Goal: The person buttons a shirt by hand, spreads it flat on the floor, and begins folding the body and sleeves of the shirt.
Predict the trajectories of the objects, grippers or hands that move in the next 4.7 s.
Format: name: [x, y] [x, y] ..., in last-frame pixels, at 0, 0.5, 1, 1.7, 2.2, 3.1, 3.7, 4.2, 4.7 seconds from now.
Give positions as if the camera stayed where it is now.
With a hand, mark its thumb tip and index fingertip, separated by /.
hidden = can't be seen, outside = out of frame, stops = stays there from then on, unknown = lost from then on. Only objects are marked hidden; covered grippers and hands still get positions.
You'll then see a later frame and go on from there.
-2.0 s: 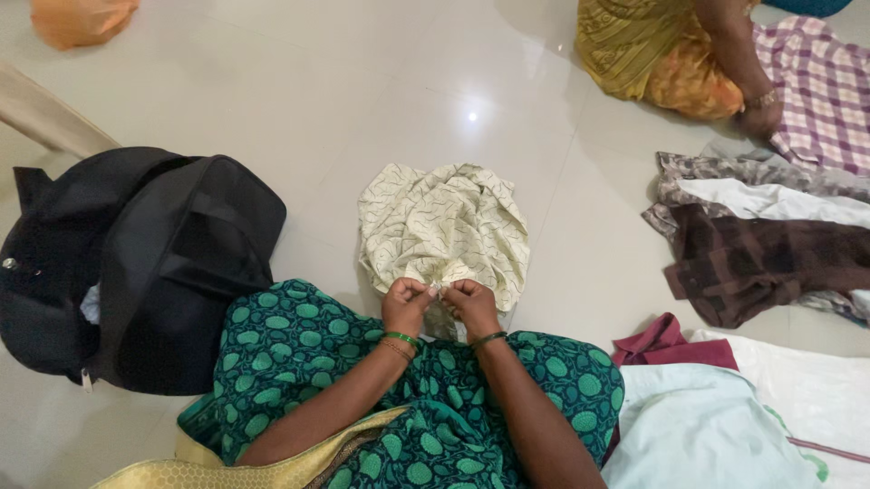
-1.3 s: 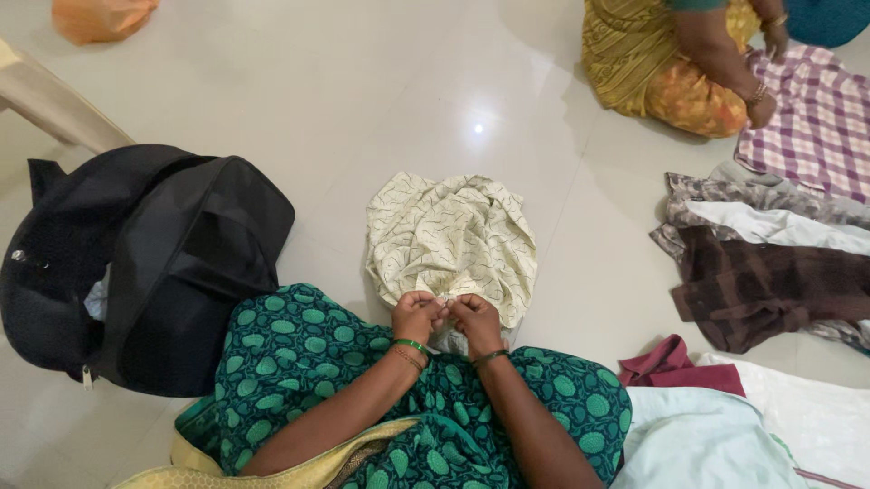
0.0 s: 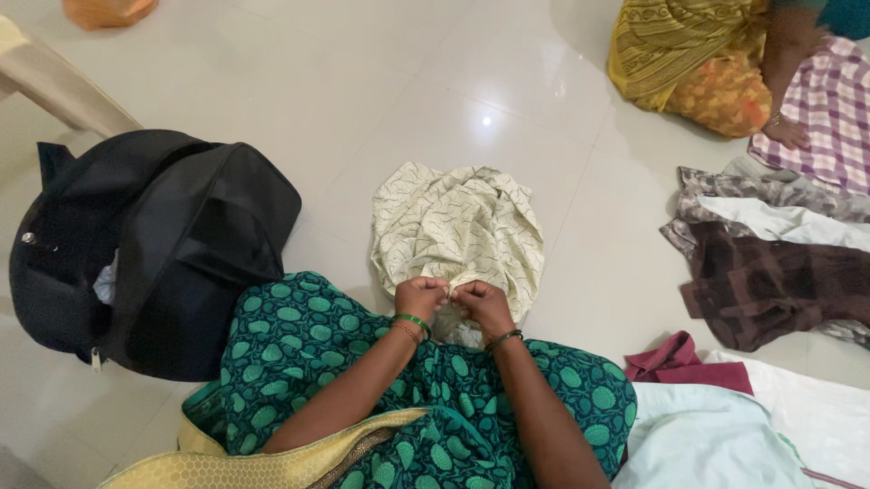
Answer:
left hand: [445, 289]/[444, 286] [456, 287]/[448, 283] [449, 283]/[446, 277] [440, 263]/[434, 255] [450, 237]/[442, 211] [437, 299]/[441, 293] [437, 295]/[435, 293] [438, 289]/[433, 285] [446, 291]/[448, 286]
right hand: [457, 292]/[456, 294] [453, 293]/[459, 291] [459, 289]/[461, 289] [448, 291]/[456, 278] [468, 279]/[464, 279] [483, 287]/[485, 285] [488, 285]/[488, 275] [481, 281]/[483, 281] [458, 295]/[458, 296]

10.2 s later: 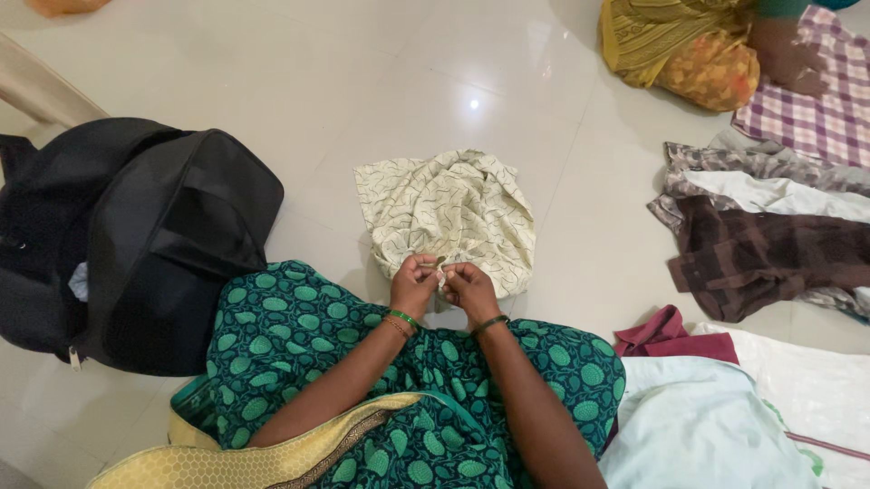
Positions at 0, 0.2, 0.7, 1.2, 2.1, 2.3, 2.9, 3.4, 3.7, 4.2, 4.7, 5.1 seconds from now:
left hand: [440, 275]/[433, 261] [441, 275]/[433, 262] [436, 258]/[428, 246] [411, 269]/[415, 261] [440, 272]/[439, 267] [442, 271]/[450, 271] [439, 278]/[439, 274] [450, 283]/[451, 277] stops
right hand: [450, 273]/[446, 272] [449, 273]/[445, 272] [436, 286]/[451, 268] [474, 267]/[476, 266] [458, 286]/[458, 275] [456, 284]/[459, 274] [466, 279]/[471, 272] [457, 282]/[467, 274] [459, 281]/[468, 274] [458, 281]/[469, 276] [456, 281]/[463, 276] [452, 283]/[460, 274]

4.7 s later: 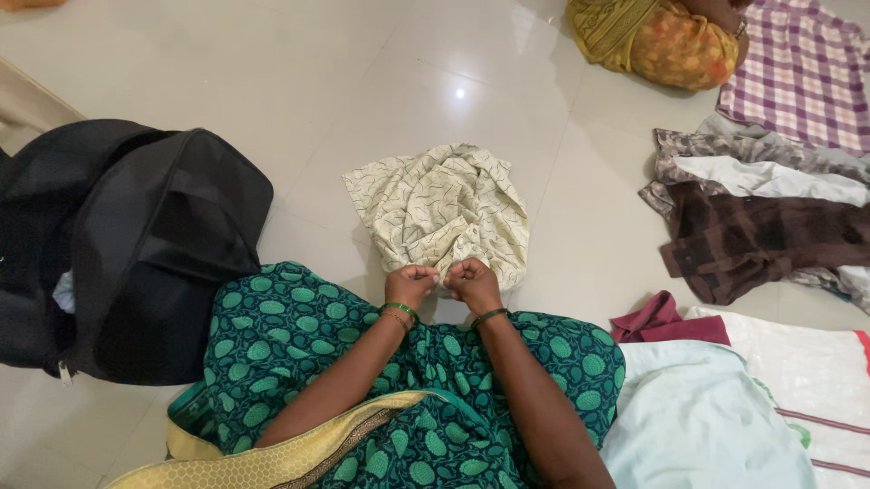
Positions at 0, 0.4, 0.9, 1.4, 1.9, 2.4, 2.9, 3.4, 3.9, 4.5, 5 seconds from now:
cream patterned shirt: [442, 216] [442, 214] [441, 212] [439, 217] [442, 218] [443, 216] [443, 211] [445, 217] [467, 190] [472, 236] [460, 233]
left hand: [437, 277]/[435, 273] [438, 279]/[439, 273] [436, 268]/[432, 265] [434, 264]/[429, 258] [411, 262]/[410, 252] [418, 270]/[420, 254] [406, 189]/[406, 179] [423, 183]/[421, 176] [444, 105]/[430, 103] [421, 243]/[422, 243] [437, 250]/[438, 252]
right hand: [448, 277]/[454, 272] [444, 279]/[452, 270] [436, 271]/[447, 266] [446, 268]/[443, 265] [462, 269]/[465, 266] [468, 265]/[472, 263] [480, 228]/[483, 224] [508, 200]/[515, 195] [545, 116]/[549, 118] [465, 247]/[470, 251] [442, 248]/[452, 252]

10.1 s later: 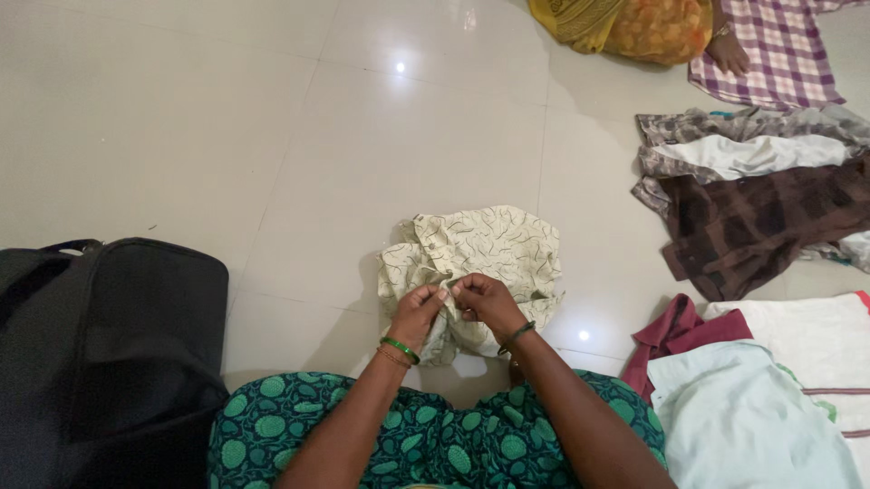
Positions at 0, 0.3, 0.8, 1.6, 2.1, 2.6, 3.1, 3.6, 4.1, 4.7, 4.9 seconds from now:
cream patterned shirt: [470, 273] [470, 282] [474, 289] [477, 289] [472, 286] [469, 284] [472, 283] [469, 286] stops
left hand: [445, 293]/[448, 298] [416, 279]/[419, 283] [435, 342]/[419, 315] [445, 331]/[444, 320] [444, 327]/[440, 322] [440, 323]/[436, 321] [440, 323]/[438, 317] [438, 319]/[436, 318] [436, 318]/[429, 316] [438, 325]/[431, 314] [424, 311]/[417, 299]
right hand: [456, 289]/[458, 294] [461, 312]/[463, 308] [475, 314]/[478, 310] [466, 318]/[469, 319] [454, 323]/[454, 325] [451, 321]/[451, 322] [451, 326]/[452, 320] [442, 325]/[448, 322] [443, 327]/[448, 326] [448, 327]/[451, 330] [451, 328]/[451, 328]

